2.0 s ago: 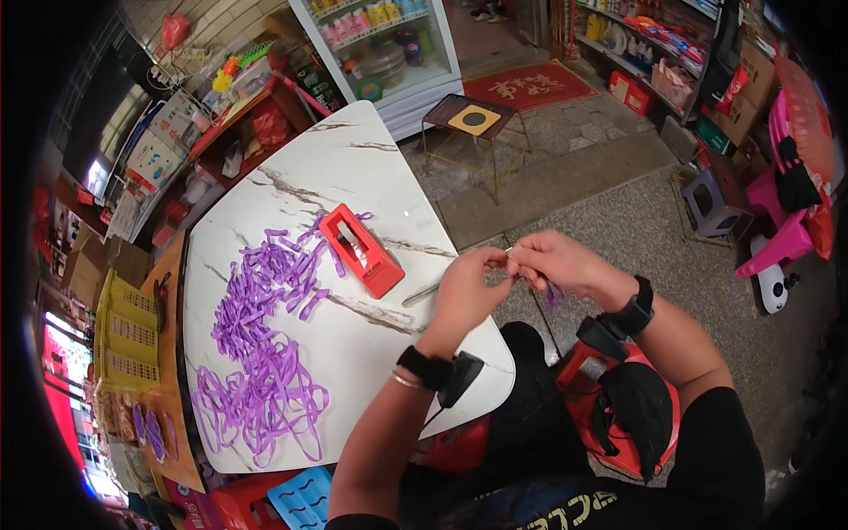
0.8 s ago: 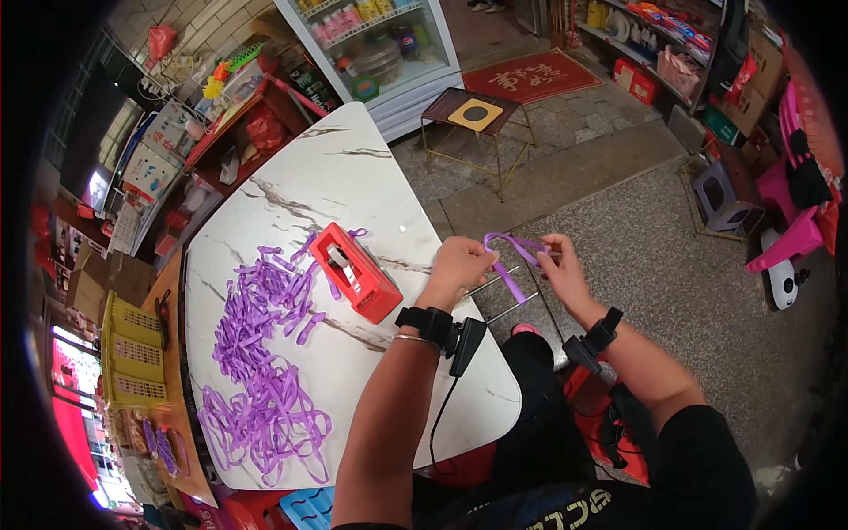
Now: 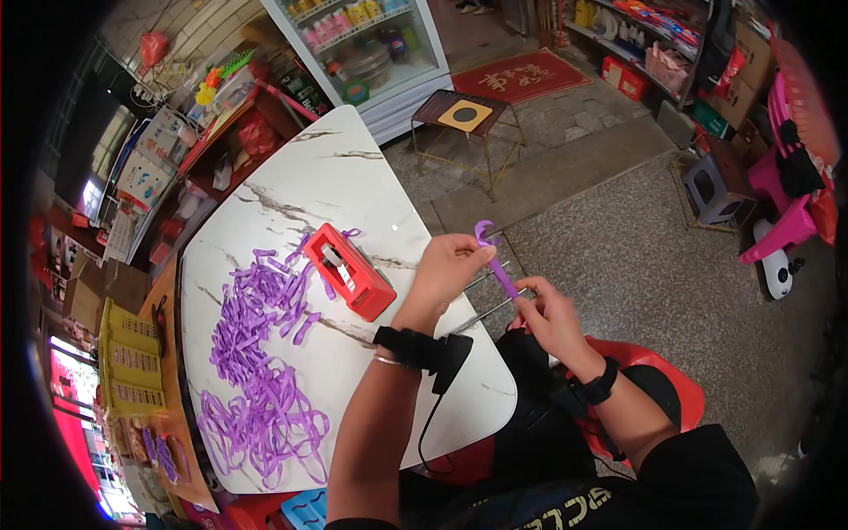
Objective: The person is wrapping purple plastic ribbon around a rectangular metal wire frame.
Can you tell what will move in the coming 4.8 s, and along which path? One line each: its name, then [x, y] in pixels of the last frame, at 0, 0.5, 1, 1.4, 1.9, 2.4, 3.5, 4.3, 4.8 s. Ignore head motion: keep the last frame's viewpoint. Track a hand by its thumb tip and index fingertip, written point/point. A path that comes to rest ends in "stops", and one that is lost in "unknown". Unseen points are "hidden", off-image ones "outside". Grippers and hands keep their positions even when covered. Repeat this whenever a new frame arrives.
purple plastic ribbon: [497, 266] [493, 276] [485, 279] [483, 273] [482, 274] [482, 273] [492, 291] [511, 324] [523, 341]
left hand: [493, 251]/[489, 259] [483, 281]/[478, 288] [475, 275]/[471, 281] [474, 257]/[470, 264] [470, 252]/[467, 260] [466, 245]/[458, 253] [475, 259]/[471, 253] [494, 322]/[504, 309] [508, 335]/[506, 334]
right hand: [519, 304]/[518, 286] [503, 318]/[503, 281] [502, 323]/[500, 286] [513, 274]/[500, 263] [488, 264]/[473, 263] [481, 277]/[465, 272] [496, 301]/[491, 302] [519, 340]/[517, 355] [541, 368]/[535, 374]

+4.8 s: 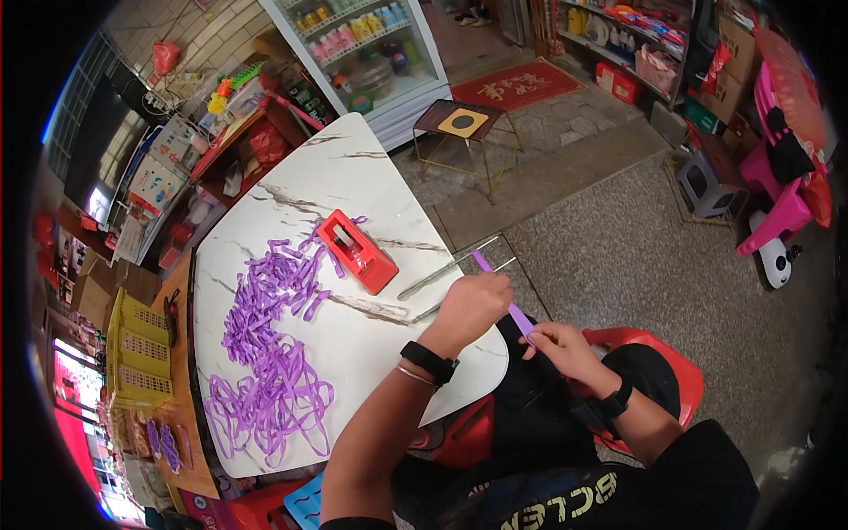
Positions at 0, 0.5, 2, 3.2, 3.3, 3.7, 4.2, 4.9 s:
purple plastic ribbon: [514, 310] [518, 309] [509, 301] [474, 238] [469, 235] [468, 242] stops
left hand: [499, 303]/[498, 303] [503, 301]/[499, 303] [495, 313]/[499, 295] [480, 266]/[476, 263] [479, 268]/[476, 267] [462, 253]/[466, 251] [459, 233]/[469, 234] [460, 226]/[465, 231]
right hand: [533, 337]/[528, 344] [546, 339]/[539, 346] [539, 365]/[541, 354] [471, 202]/[464, 202] [463, 196]/[457, 196] [455, 203]/[450, 200] stops

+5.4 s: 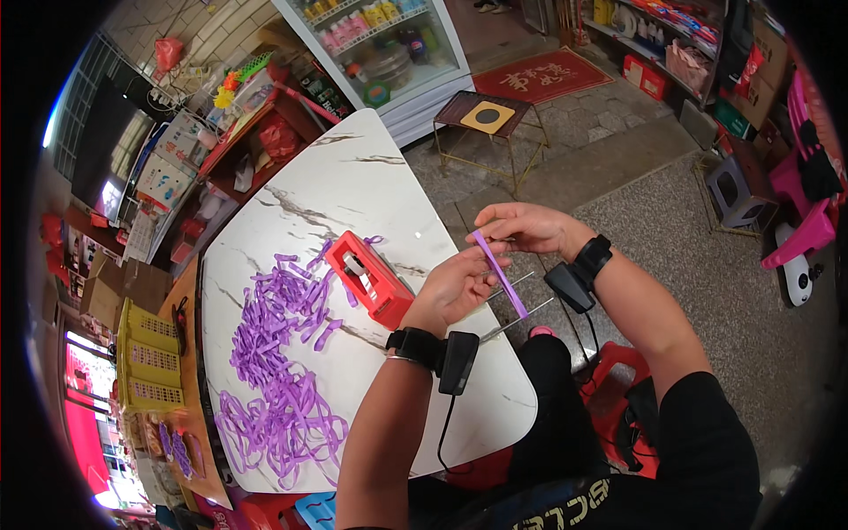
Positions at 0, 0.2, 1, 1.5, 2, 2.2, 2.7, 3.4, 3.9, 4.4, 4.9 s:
purple plastic ribbon: [500, 273] [499, 272] [500, 278] [503, 282] [507, 287] [507, 287] [515, 297] stops
left hand: [487, 255]/[503, 247] [487, 257]/[501, 247] [489, 255]/[491, 260] [492, 259]/[491, 265] [493, 262]/[494, 267] [494, 263]/[494, 267] [488, 283]/[488, 284] [502, 314]/[505, 321] [531, 316]/[531, 332] [525, 314]/[529, 310] [529, 308]/[530, 307]
right hand: [490, 232]/[480, 228] [491, 232]/[480, 227] [494, 239]/[479, 231] [500, 246]/[486, 238] [509, 290]/[496, 275] [505, 285]/[496, 276] [519, 305]/[514, 304] [526, 318]/[524, 335] [530, 312]/[530, 330] [530, 313]/[528, 327] [537, 313]/[527, 322]

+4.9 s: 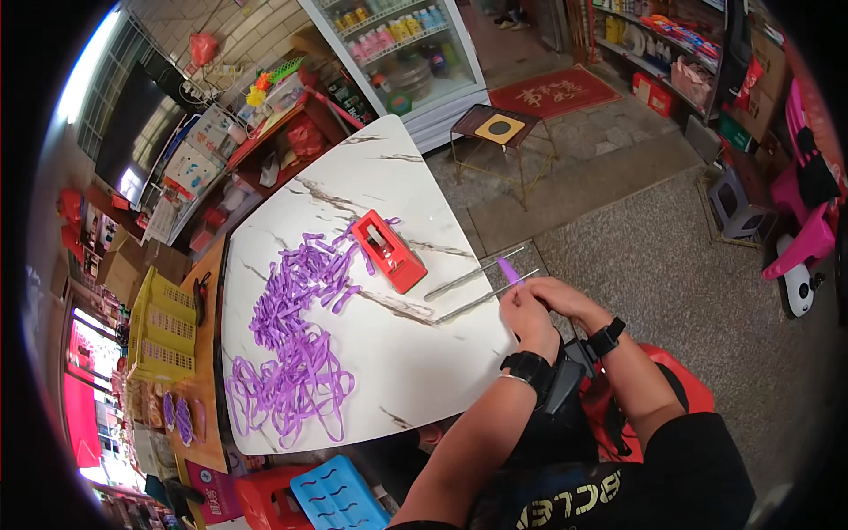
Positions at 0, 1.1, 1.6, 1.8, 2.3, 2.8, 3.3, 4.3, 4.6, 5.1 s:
left hand: [522, 285]/[524, 286] [522, 303]/[529, 294] [527, 303]/[526, 297] [527, 303]/[526, 297] [528, 302]/[531, 296] [525, 310]/[532, 306] [545, 306]/[534, 294] [560, 297]/[539, 289] [568, 307]/[546, 288] [584, 313]/[580, 318]
right hand: [528, 288]/[520, 295] [530, 296]/[535, 313] [529, 301]/[530, 317] [530, 301]/[531, 315] [530, 303]/[519, 310] [542, 299]/[542, 311] [542, 288]/[537, 290] [390, 246]/[400, 255] [396, 242]/[405, 248] [426, 280]/[436, 285]

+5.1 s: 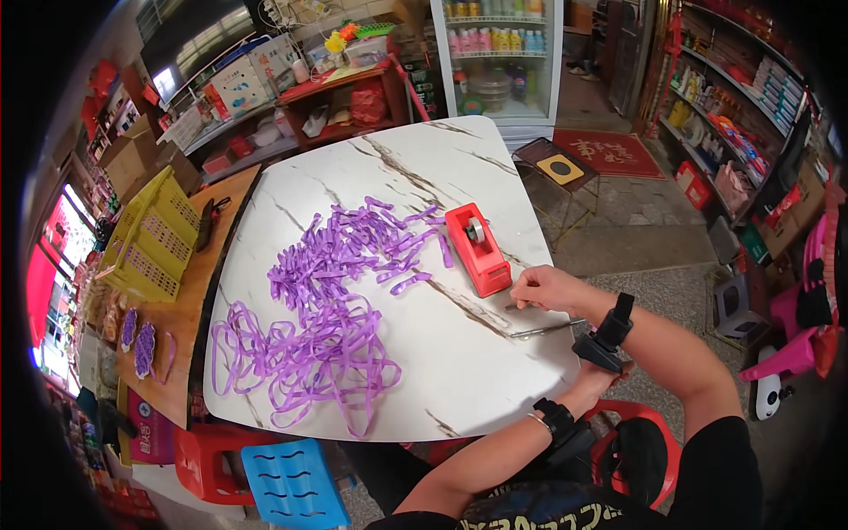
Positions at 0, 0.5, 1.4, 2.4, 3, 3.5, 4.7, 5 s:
left hand: [633, 361]/[625, 365] [637, 361]/[626, 369] [636, 373]/[614, 341] [616, 360]/[589, 338] [613, 361]/[589, 338] unknown
right hand: [511, 293]/[518, 301] [505, 296]/[513, 306] [533, 266]/[545, 284] [589, 299]/[598, 307] [581, 310]/[591, 314] [581, 312]/[587, 312] [582, 314]/[599, 291] [594, 281]/[608, 282]

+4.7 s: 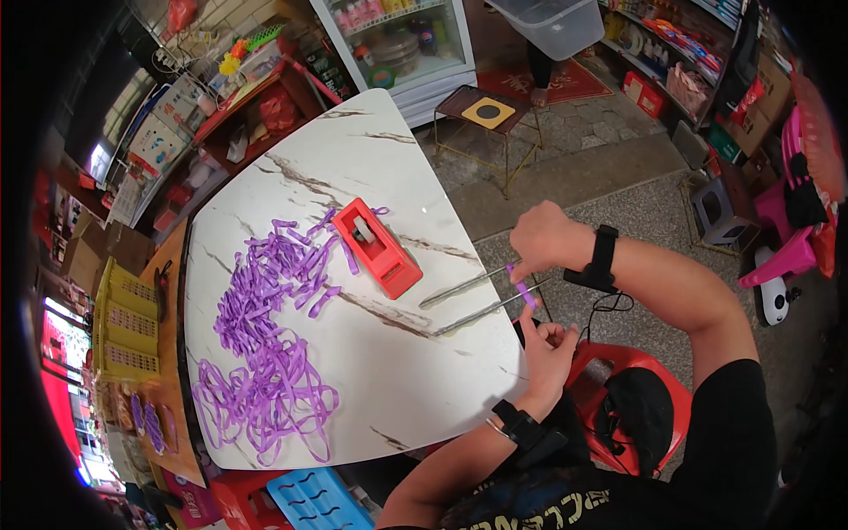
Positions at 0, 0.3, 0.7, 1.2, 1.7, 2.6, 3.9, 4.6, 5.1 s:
right hand: [520, 283]/[537, 249] [523, 243]/[544, 237] [515, 289]/[502, 288] [505, 286]/[489, 275] [503, 287]/[488, 287] [517, 278]/[507, 279] [525, 268]/[523, 279] [531, 252]/[521, 275] [526, 273]/[525, 279]

